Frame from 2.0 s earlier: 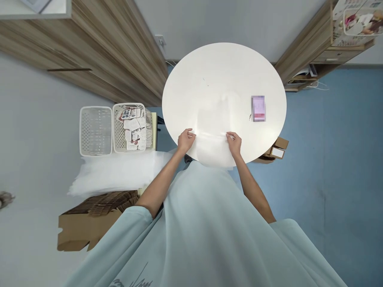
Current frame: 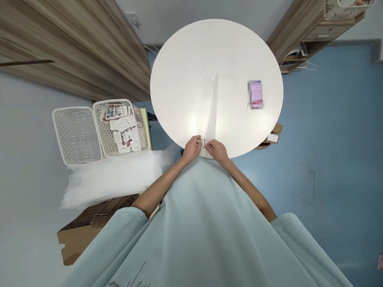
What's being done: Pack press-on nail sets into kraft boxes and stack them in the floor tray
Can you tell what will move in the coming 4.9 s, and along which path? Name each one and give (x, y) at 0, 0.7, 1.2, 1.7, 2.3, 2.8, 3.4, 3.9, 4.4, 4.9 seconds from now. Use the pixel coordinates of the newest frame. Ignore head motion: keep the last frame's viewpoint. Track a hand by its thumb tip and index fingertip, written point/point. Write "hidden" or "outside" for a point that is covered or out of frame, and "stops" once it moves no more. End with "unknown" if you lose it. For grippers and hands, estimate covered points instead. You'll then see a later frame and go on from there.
left hand: (201, 141)/(203, 137) (201, 142)/(201, 144) (203, 144)/(205, 136) (202, 151)/(210, 141) (205, 144)/(206, 137) (201, 134)/(196, 128) (205, 135)/(206, 125) (205, 139)/(203, 132) (201, 127)/(199, 131) (203, 126)/(208, 118)
right hand: (205, 145)/(206, 149) (212, 143)/(214, 143) (210, 144)/(212, 147) (212, 143)/(213, 144) (213, 141)/(211, 136) (212, 132)/(213, 131) (210, 135)/(206, 126) (209, 139)/(208, 133) (211, 127)/(211, 129) (208, 129)/(203, 120)

